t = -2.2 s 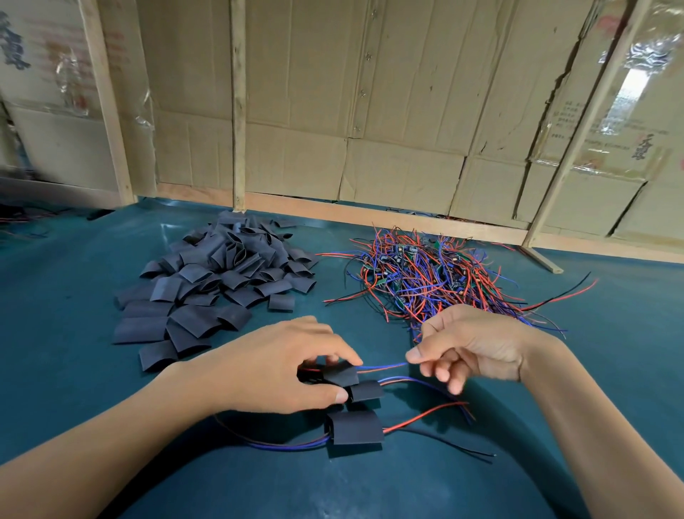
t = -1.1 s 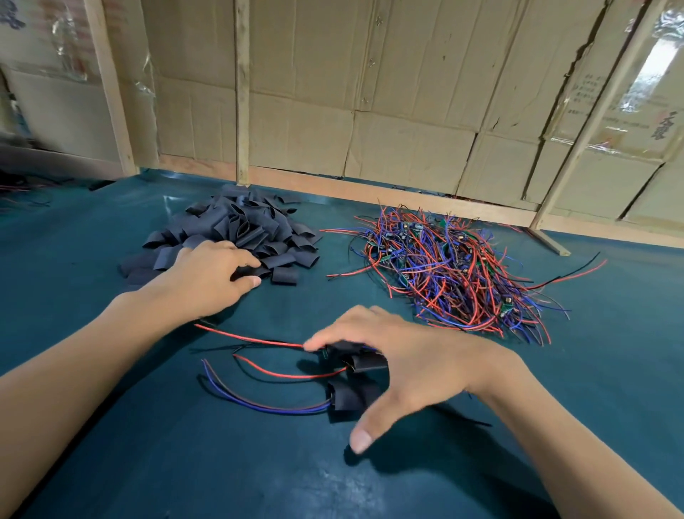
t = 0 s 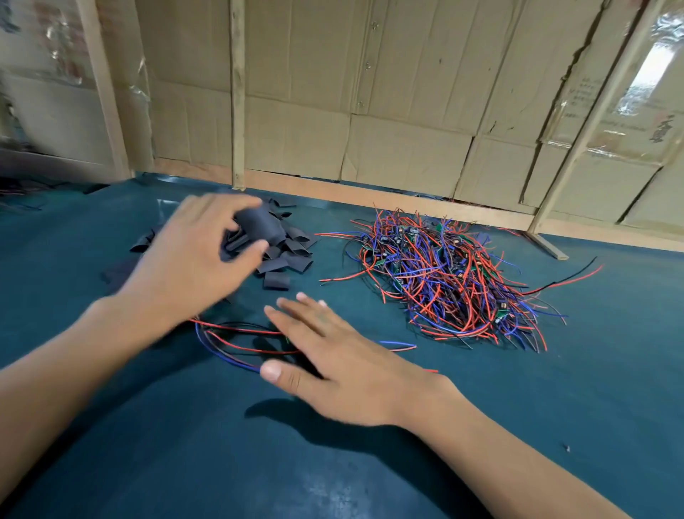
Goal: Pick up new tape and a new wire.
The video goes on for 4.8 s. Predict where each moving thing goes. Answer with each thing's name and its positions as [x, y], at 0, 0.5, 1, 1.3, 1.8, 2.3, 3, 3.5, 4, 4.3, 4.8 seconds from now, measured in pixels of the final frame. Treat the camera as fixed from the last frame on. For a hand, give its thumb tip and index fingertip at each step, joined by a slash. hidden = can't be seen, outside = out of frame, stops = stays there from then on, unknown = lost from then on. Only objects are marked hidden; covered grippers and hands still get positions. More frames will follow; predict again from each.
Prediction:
black tape sleeve: [259, 224] [333, 290] [328, 273] [316, 269] [328, 272] [296, 262] [329, 273] [308, 276] [289, 271] [270, 255] [289, 273]
small circuit board with wires: hidden hidden hidden [410, 288] [435, 236] [451, 235] [486, 245] [416, 250] [368, 271] [375, 281] [364, 294]
left hand: [260, 247]/[257, 202] [335, 312]/[334, 271] [334, 289]/[324, 250] [326, 281]/[309, 242] [329, 283]/[317, 239] [291, 242]/[315, 262] [336, 281]/[333, 286] [320, 287]/[328, 273] [329, 262]/[344, 259] [308, 246]/[312, 257] [326, 268]/[324, 277]
right hand: [269, 360]/[270, 303] [404, 282]/[399, 280] [390, 281]/[399, 276] [404, 297]/[399, 282] [441, 236]/[427, 228] [446, 228]/[450, 222] [497, 192]/[490, 223] [402, 218]/[387, 227] [355, 274]/[349, 231] [351, 270]/[342, 278] [336, 284]/[331, 302]

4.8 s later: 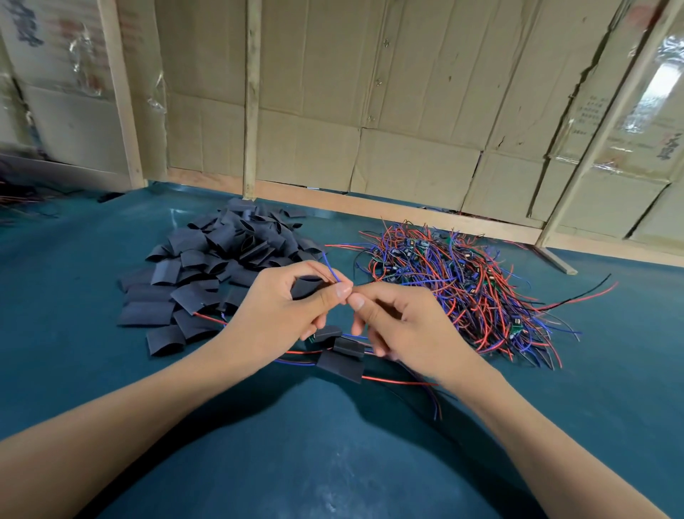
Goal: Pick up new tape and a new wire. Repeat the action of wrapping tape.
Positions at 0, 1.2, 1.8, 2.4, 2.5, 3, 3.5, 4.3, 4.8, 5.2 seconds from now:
black tape sleeve: [308, 287] [313, 298] [311, 299] [311, 322] [313, 323] [311, 312] [311, 307] [311, 299] [314, 312] [315, 312]
small circuit board with wires: [383, 309] [404, 301] [395, 314] [386, 350] [391, 351] [370, 320] [324, 314] [323, 295] [323, 308] [316, 312]
left hand: [345, 283]/[343, 292] [346, 314]/[339, 270] [339, 312]/[337, 278] [340, 320]/[305, 315] [342, 322]/[307, 318] [329, 308]/[298, 311] [328, 312]/[304, 310] [334, 293]/[311, 291] [337, 314]/[313, 304] [330, 317]/[315, 294]
right hand: [353, 299]/[349, 317] [363, 298]/[356, 309] [356, 315]/[356, 324] [390, 348]/[373, 311] [407, 363]/[394, 343] [389, 324]/[385, 323] [341, 313]/[333, 317] [337, 297]/[336, 304] [343, 311]/[340, 299] [338, 321]/[327, 306]

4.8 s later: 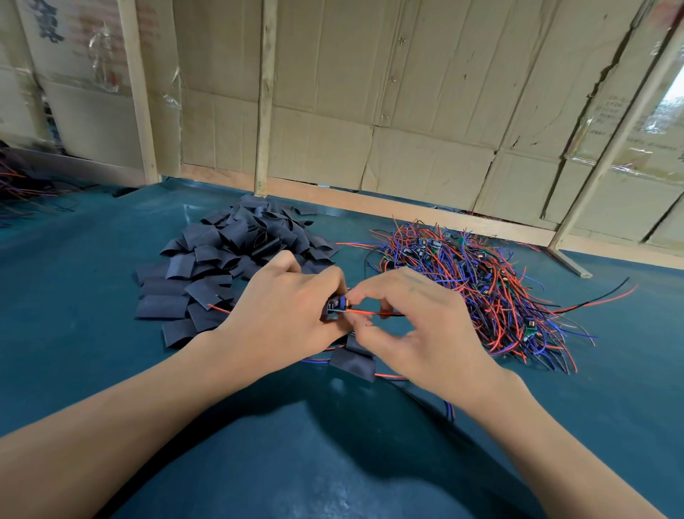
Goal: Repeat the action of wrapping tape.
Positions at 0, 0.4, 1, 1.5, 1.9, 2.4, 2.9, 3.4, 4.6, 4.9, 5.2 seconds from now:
black tape sleeve: [328, 309] [327, 309] [347, 316] [361, 334] [370, 333] stops
small circuit board with wires: [337, 305] [330, 310] [345, 316] [359, 335] stops
black tape sleeve: hidden hidden hidden hidden hidden hidden hidden hidden hidden [242, 264] [287, 238]
small circuit board with wires: hidden hidden hidden hidden hidden hidden hidden [469, 296] [506, 242] [467, 245] [426, 257]
left hand: [351, 311]/[327, 301] [343, 314]/[329, 291] [363, 329]/[360, 274] [318, 327]/[310, 330] [265, 284]/[259, 257] [262, 272]/[265, 270] [254, 242]/[243, 243] [245, 230]/[241, 225] [252, 281]/[255, 262] [255, 269]/[247, 251] [303, 234]/[303, 200]
right hand: [358, 309]/[355, 296] [353, 318]/[342, 303] [380, 316]/[383, 320] [399, 356]/[411, 359] [437, 300]/[444, 268] [454, 282]/[461, 303] [554, 249]/[545, 291] [484, 302]/[472, 304] [515, 249]/[491, 236] [474, 256]/[450, 237] [429, 271]/[415, 251]

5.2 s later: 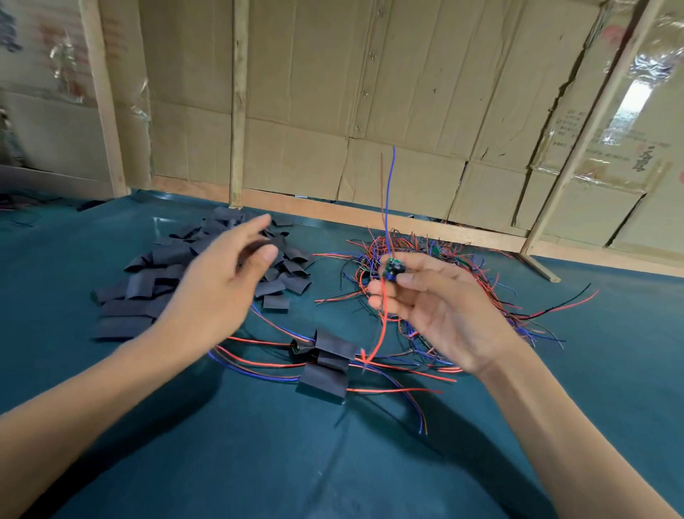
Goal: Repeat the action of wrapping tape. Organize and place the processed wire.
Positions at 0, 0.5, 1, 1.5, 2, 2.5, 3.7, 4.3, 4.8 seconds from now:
black tape sleeve: [254, 253] [320, 285] [318, 316] [321, 338] [319, 329] [316, 355] [329, 326] [312, 318] hidden
small circuit board with wires: [393, 269] [378, 260] [359, 278] [388, 275] [364, 290] [382, 285] [436, 263] [419, 290] [396, 288]
left hand: [271, 248]/[271, 213] [312, 274]/[334, 261] [354, 315]/[356, 343] [360, 338]/[367, 359] [347, 317]/[364, 345] [341, 343]/[363, 367] [358, 344]/[358, 277] [340, 322]/[343, 273] [315, 302]/[314, 301]
right hand: [396, 282]/[383, 263] [370, 271]/[372, 259] [354, 286]/[361, 283] [385, 271]/[380, 275] [357, 297]/[338, 296] [350, 316]/[355, 330] [368, 290]/[369, 298] [353, 270]/[323, 301] [372, 257]/[339, 290]

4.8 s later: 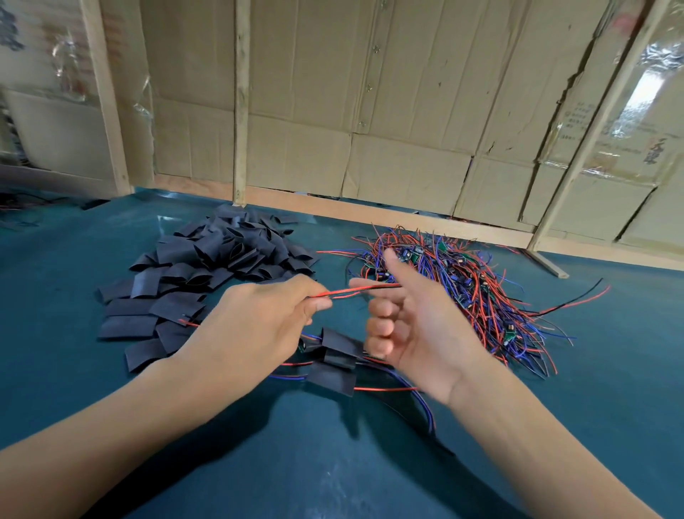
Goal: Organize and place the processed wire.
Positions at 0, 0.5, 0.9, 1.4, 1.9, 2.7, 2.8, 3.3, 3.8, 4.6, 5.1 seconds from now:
black tape sleeve: hidden hidden hidden [317, 304] [321, 304] [318, 320] [318, 319] [320, 307] [336, 327] [350, 370] [350, 370]
small circuit board with wires: [404, 286] [405, 279] [355, 289] [336, 304] [340, 298] [323, 319] [326, 318] [323, 307] [336, 328] [350, 371] [350, 371]
left hand: [321, 300]/[320, 299] [315, 294]/[317, 285] [320, 299]/[312, 279] [323, 307]/[327, 277] [322, 324]/[331, 277] [332, 333]/[357, 267] [336, 334]/[353, 265] [323, 322]/[332, 291] [344, 340]/[353, 307] [230, 292]/[222, 271] [212, 285]/[203, 270]
right hand: [379, 254]/[345, 288] [400, 263]/[377, 273] [352, 283]/[347, 291] [342, 300]/[337, 304] [352, 298]/[344, 302] [327, 315]/[326, 320] [331, 312]/[330, 318] [346, 307]/[338, 307] [410, 283]/[413, 294] [419, 310]/[428, 288] [437, 307]/[459, 327]

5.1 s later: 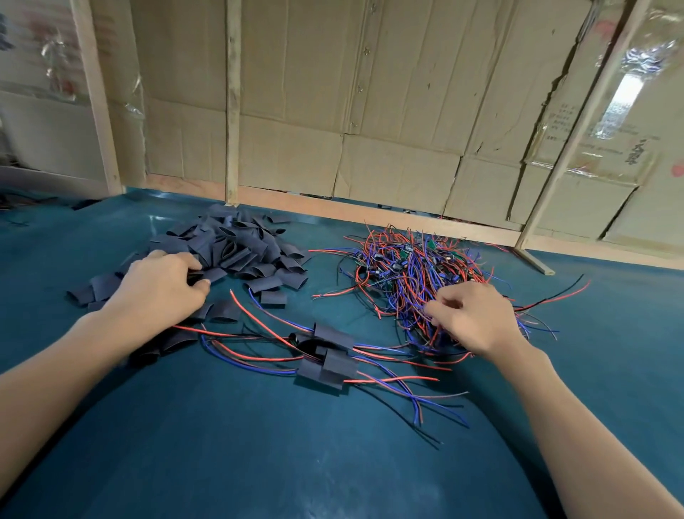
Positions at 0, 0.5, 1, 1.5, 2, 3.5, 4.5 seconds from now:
black tape sleeve: [196, 276] [195, 253] [195, 238] [209, 246] [229, 265] [292, 327] [330, 314]
small circuit board with wires: hidden hidden hidden [454, 278] [456, 252] [378, 247] [448, 215]
left hand: [205, 283]/[196, 269] [192, 257]/[193, 248] [201, 235]/[210, 234] [215, 242]/[226, 236] [232, 253]/[257, 250] [337, 282]/[359, 285] [352, 327]/[354, 263]
right hand: [425, 303]/[447, 322] [433, 318]/[452, 323] [417, 281]/[417, 294] [451, 281]/[438, 274] [458, 244]/[459, 234] [380, 246]/[372, 264] [452, 214]/[426, 212]

